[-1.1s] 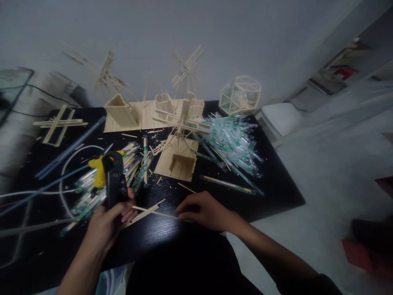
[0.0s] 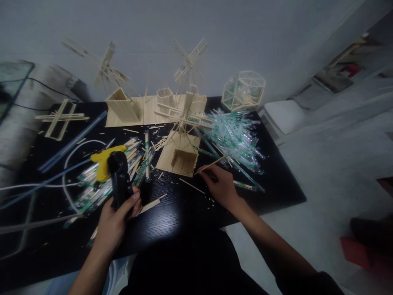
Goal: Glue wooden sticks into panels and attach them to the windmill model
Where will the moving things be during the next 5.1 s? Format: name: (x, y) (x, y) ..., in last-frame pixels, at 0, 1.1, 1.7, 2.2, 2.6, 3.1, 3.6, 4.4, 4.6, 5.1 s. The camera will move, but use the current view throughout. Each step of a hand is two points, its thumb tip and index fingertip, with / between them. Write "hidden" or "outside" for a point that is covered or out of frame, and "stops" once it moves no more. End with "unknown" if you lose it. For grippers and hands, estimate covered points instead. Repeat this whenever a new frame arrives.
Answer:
black cutting shears: (120, 180) (180, 158) (195, 150) (197, 151) (154, 171) (160, 229) (154, 223) (173, 177) (175, 176) (177, 174)
thin wooden stick: (211, 165) (203, 161) hidden hidden hidden (203, 161) (202, 160) (204, 163) stops
left hand: (139, 193)/(138, 193) (187, 173)/(175, 173) (198, 165)/(189, 161) (198, 165)/(189, 161) (149, 179)/(145, 173) (170, 248)/(171, 229) (146, 229)/(163, 203) (161, 186)/(165, 169) (162, 183)/(167, 166) (161, 176)/(169, 165)

